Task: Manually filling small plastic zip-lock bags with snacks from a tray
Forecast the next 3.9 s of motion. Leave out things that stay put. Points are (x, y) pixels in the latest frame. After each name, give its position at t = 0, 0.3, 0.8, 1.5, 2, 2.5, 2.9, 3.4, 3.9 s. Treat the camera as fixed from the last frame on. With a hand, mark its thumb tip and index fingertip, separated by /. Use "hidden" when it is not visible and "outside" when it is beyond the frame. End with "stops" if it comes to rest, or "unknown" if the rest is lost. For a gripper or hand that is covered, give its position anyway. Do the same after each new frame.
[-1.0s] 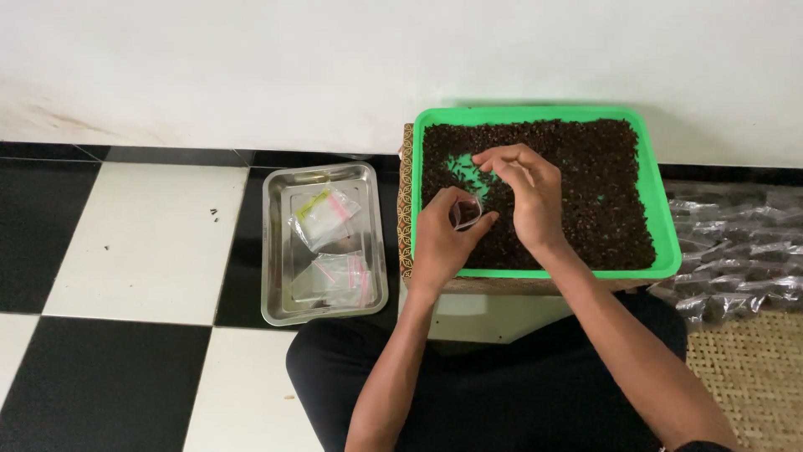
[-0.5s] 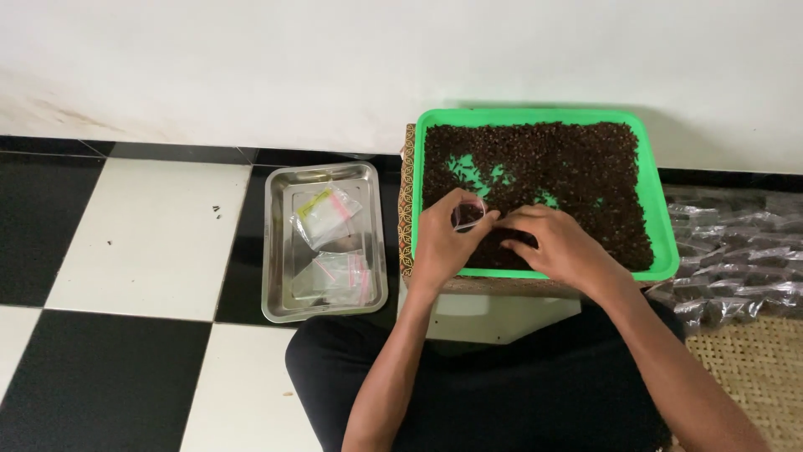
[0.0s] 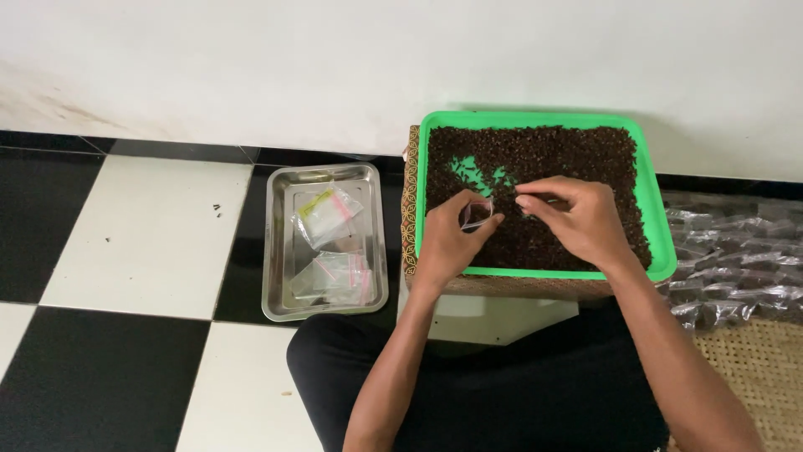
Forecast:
small clear zip-lock bag with dark snacks: (474, 216) (478, 216) (477, 214) (489, 205) (487, 208) (499, 204) (505, 204) stops
left hand: (500, 221)/(490, 213) (504, 222)/(494, 216) (503, 221)/(492, 212) (512, 222)/(498, 204) (518, 229)/(492, 220) (514, 228)/(502, 208) (513, 239)/(502, 194) (509, 239)/(503, 201) (506, 229)/(500, 209)
right hand: (520, 204)/(518, 191) (505, 199)/(494, 186) (517, 194)/(505, 181) (512, 194)/(513, 193) (511, 200)/(506, 203) (517, 187)/(506, 188) (533, 184)/(517, 183) (533, 186)/(522, 190) (532, 200)/(518, 198)

